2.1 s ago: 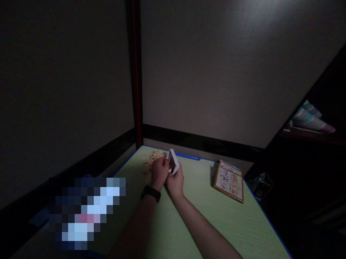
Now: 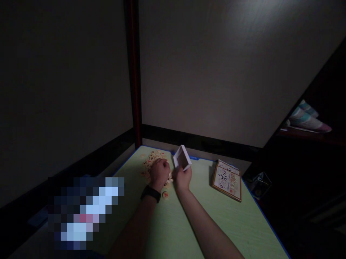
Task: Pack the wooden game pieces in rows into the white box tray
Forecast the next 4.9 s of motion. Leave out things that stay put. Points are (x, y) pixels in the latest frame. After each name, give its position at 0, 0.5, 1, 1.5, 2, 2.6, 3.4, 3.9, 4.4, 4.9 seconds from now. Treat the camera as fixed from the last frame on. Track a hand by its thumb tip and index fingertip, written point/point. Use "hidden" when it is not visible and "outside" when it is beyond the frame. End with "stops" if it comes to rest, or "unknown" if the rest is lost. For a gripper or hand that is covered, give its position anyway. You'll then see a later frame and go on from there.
white box tray: (182, 159) (195, 161) (196, 169) (198, 170) (198, 170) (195, 181) (201, 190) (190, 196) (188, 196) (187, 197)
left hand: (165, 164)/(167, 161) (179, 170)/(180, 169) (176, 186)/(180, 180) (168, 174)/(170, 163) (160, 169)/(158, 159) (160, 168)/(161, 168) (165, 177)/(166, 178) (165, 175)/(167, 172) (167, 178)/(171, 173) (163, 182)/(163, 182)
right hand: (180, 166)/(180, 163) (198, 163)/(202, 157) (207, 167)/(204, 158) (172, 175)/(171, 164) (171, 171)/(170, 161) (201, 200)/(193, 194) (197, 203)/(195, 205) (198, 202)/(193, 200) (196, 199)/(193, 188) (197, 201)/(191, 190)

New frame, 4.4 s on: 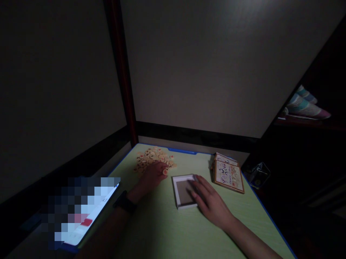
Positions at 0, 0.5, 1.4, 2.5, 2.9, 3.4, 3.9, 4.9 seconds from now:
left hand: (164, 174)/(168, 169) (161, 179)/(160, 179) (166, 173)/(169, 173) (166, 170)/(168, 165) (167, 171)/(168, 168) (163, 171)/(167, 166) (163, 170)/(166, 171) (162, 169)/(166, 170)
right hand: (194, 194)/(190, 182) (194, 196)/(189, 185) (179, 167)/(174, 168) (172, 165)/(169, 165) (175, 160)/(174, 164) (178, 164)/(182, 167) (177, 163)/(175, 164) (175, 169)/(168, 170)

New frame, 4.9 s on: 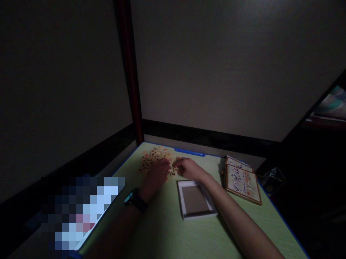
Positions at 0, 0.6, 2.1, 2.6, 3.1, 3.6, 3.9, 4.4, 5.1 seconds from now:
round wooden game piece: hidden hidden hidden (166, 175) (177, 177) (182, 187) (183, 186) (182, 187) (179, 183)
round wooden game piece: hidden hidden (170, 173) (171, 170) (191, 180) (195, 190) (191, 190) (188, 189) (185, 184)
left hand: (168, 170)/(172, 172) (151, 159)/(153, 156) (155, 167)/(154, 167) (171, 179)/(167, 177) (178, 179)/(176, 177) (181, 188)/(182, 184) (180, 188)/(183, 187) (179, 189)/(183, 189) (177, 192)/(170, 199)
right hand: (181, 171)/(173, 171) (181, 171)/(174, 170) (177, 175)/(176, 178) (177, 172)/(171, 169) (194, 182)/(190, 179) (196, 191)/(192, 189) (192, 191)/(188, 190) (192, 190)/(186, 188) (199, 188)/(196, 182)

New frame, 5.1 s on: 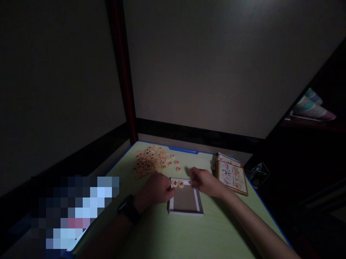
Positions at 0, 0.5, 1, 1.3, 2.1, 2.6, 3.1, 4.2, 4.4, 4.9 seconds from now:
white box tray: (185, 197) (182, 189) stops
left hand: (172, 189)/(165, 195) (169, 186)/(167, 191) (169, 178)/(165, 184) (147, 162)/(145, 161) (145, 166)/(145, 163) (149, 171)/(151, 173) (150, 171)/(153, 172) (154, 175)/(159, 171) (155, 175)/(161, 174) (150, 172)/(153, 169)
right hand: (193, 183)/(190, 179) (195, 175)/(191, 173) (198, 171)/(192, 168) (200, 172)/(195, 165) (196, 171)/(193, 168) stops

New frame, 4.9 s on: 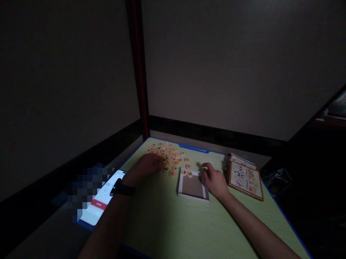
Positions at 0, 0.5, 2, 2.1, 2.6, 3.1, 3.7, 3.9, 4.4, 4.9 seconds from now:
left hand: (161, 166)/(164, 164) (152, 158)/(156, 156) (157, 159)/(159, 157) (157, 159)/(159, 156) (165, 169)/(168, 170) (164, 170)/(166, 170) (170, 170)/(171, 168) (185, 181)/(187, 179) (184, 184)/(182, 182) (182, 179)/(182, 180)
right hand: (205, 171)/(201, 167) (205, 169)/(202, 168) (204, 171)/(200, 170) (203, 171)/(200, 170) (204, 172)/(199, 170) (204, 172)/(199, 170) (204, 171)/(199, 170) (206, 171)/(201, 169) (195, 187)/(192, 185) (193, 183)/(193, 182)

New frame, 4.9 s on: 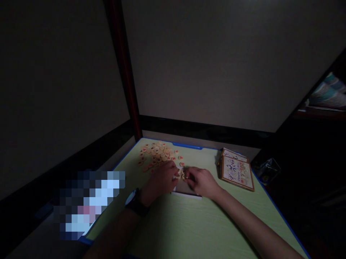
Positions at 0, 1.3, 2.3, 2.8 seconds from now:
left hand: (176, 178)/(176, 178) (156, 163)/(154, 161) (149, 161)/(147, 161) (135, 159)/(137, 157)
right hand: (188, 181)/(187, 179) (197, 163)/(197, 166) stops

